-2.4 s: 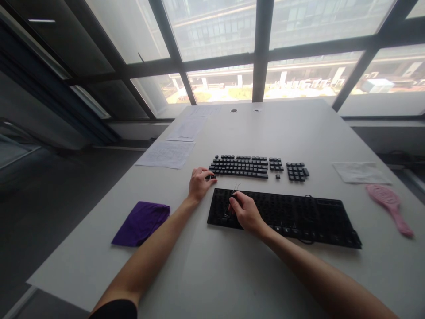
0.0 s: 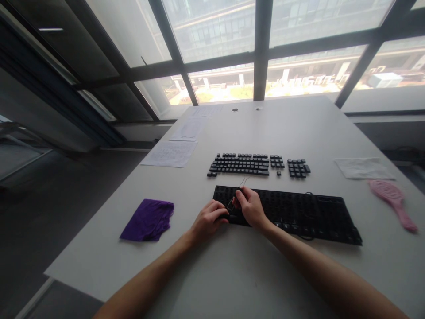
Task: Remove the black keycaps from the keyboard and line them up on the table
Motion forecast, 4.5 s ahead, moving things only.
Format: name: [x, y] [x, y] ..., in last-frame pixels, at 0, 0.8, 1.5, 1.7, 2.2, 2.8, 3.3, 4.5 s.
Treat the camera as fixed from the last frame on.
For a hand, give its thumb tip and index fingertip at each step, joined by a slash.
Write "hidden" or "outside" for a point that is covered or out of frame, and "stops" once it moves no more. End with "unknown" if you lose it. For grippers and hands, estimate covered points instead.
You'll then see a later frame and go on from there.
small black keycap: [228, 216] [227, 214] [219, 226] [207, 242] [205, 251] [216, 209] [224, 193] [220, 176]
left hand: [228, 220]/[228, 215] [228, 218]/[228, 213] [213, 201]/[214, 203] [209, 199]/[212, 197] [205, 246]/[207, 240] [218, 208]/[219, 207] [223, 195]/[227, 189] [221, 178]/[223, 177]

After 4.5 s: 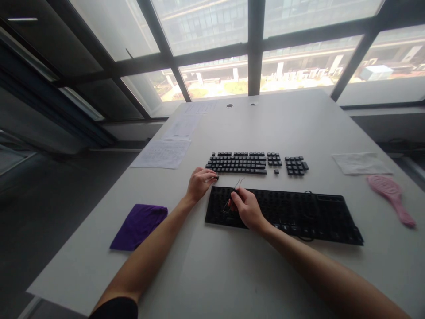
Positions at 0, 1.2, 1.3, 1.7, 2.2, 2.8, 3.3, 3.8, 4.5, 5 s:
wire keycap puller: [234, 192] [234, 192] [235, 192] [257, 176] [258, 186] stops
long black spacebar keycap: hidden hidden hidden [242, 223] [242, 223] [245, 216] [246, 219] [220, 179] [234, 177] [234, 177]
left hand: [217, 178]/[218, 177] [206, 177]/[202, 169] [206, 177]/[202, 169] [224, 197]/[225, 192] [252, 227]/[253, 221] [249, 222]/[248, 215] [248, 224]/[249, 218] [225, 181]/[226, 177] [238, 180]/[237, 178] [223, 175]/[224, 173]
right hand: [231, 193]/[231, 201] [231, 192]/[232, 201] [231, 193]/[232, 201] [255, 175]/[252, 184] [258, 185]/[256, 195] stops

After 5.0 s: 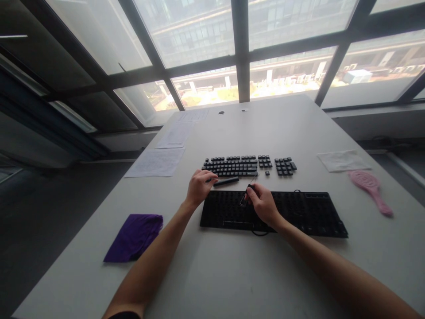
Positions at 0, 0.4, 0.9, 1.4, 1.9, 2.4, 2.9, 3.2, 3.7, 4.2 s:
wire keycap puller: [249, 188] [249, 187] [250, 187] [250, 187] [250, 187] [277, 181] [263, 205] [258, 212] [266, 209] [267, 209]
left hand: [216, 180]/[217, 178] [223, 181]/[226, 182] [222, 180]/[224, 180] [222, 179]/[223, 179] [222, 180]/[223, 180] [255, 217]/[256, 211] [263, 232]/[256, 223] [261, 233]/[256, 223] [265, 229]/[260, 223] [263, 224]/[258, 214]
right hand: [247, 188]/[247, 196] [247, 188]/[247, 197] [248, 187]/[248, 196] [248, 187]/[248, 197] [248, 187]/[249, 196] [274, 180]/[272, 190] [262, 209]/[263, 217] [261, 219]/[262, 227] [264, 215]/[265, 221] [265, 211]/[264, 216]

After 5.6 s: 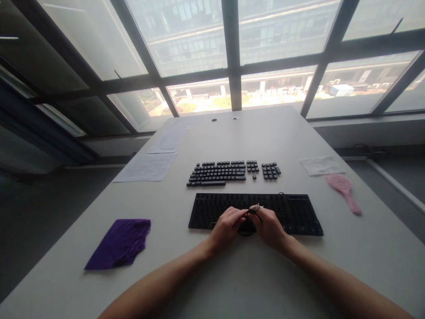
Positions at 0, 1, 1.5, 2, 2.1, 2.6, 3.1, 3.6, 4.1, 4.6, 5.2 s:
wire keycap puller: [252, 210] [257, 201] [257, 200] [257, 201] [257, 201] [265, 195] [257, 204] [251, 218] [254, 223] stops
small black keycap: [244, 217] [238, 203] [228, 182] stops
left hand: [244, 219]/[250, 213] [239, 207]/[241, 200] [230, 183]/[232, 182] [229, 184]/[230, 182] [229, 184]/[231, 183] [230, 185]/[231, 180] [243, 216]/[251, 217] [244, 217]/[251, 220] [245, 227]/[250, 228] [245, 225]/[250, 228] [244, 224]/[252, 224]
right hand: [250, 214]/[249, 218] [254, 203]/[254, 205] [254, 203]/[253, 205] [254, 203]/[253, 206] [253, 203]/[253, 207] [262, 197]/[260, 201] [256, 208]/[257, 214] [254, 222]/[253, 229] [258, 222]/[254, 232] [256, 225]/[253, 236] [255, 225]/[253, 232]

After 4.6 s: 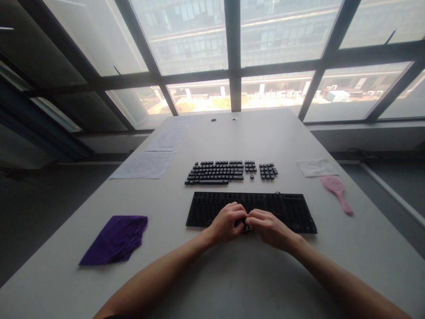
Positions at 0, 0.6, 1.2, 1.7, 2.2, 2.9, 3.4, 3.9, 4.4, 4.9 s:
wire keycap puller: [249, 225] [249, 222] [257, 211] [260, 210] [260, 204] stops
small black keycap: hidden hidden [252, 222] [253, 219] [250, 216] [244, 208] [234, 181] stops
left hand: [241, 223]/[246, 225] [240, 221]/[249, 222] [252, 228]/[251, 223] [254, 226]/[252, 217] [250, 222]/[253, 208] [248, 214]/[246, 207] [236, 183]/[237, 183] [233, 183]/[235, 182] [231, 187]/[229, 191] [209, 182]/[210, 183]
right hand: [252, 222]/[249, 233] [251, 223]/[250, 230] [256, 215]/[255, 219] [258, 212]/[257, 218] [258, 209]/[257, 214] stops

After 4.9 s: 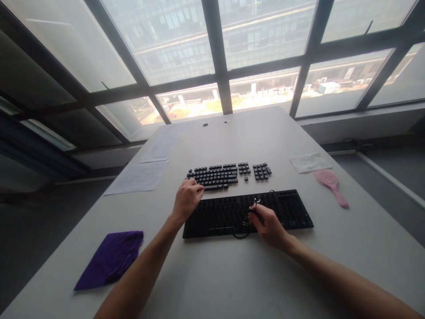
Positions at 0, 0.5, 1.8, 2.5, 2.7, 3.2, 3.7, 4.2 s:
wire keycap puller: [254, 206] [253, 206] [255, 228] [263, 210] [262, 210] [266, 206] [266, 208] [264, 213]
small black keycap: hidden [253, 228] hidden [257, 224] [256, 224] [257, 220] [253, 217] [251, 217]
left hand: [202, 189]/[204, 190] [183, 188]/[177, 190] [259, 231]/[253, 229] [259, 229]/[256, 224] [257, 228]/[257, 220] [256, 225]/[260, 223] [255, 224]/[257, 213] [251, 222]/[255, 208]
right hand: [251, 215]/[251, 217] [250, 213]/[251, 218] [257, 227]/[255, 235] [261, 213]/[259, 218] [260, 215]/[258, 219] [262, 213]/[260, 215] [261, 214]/[258, 215] [261, 217]/[255, 217]

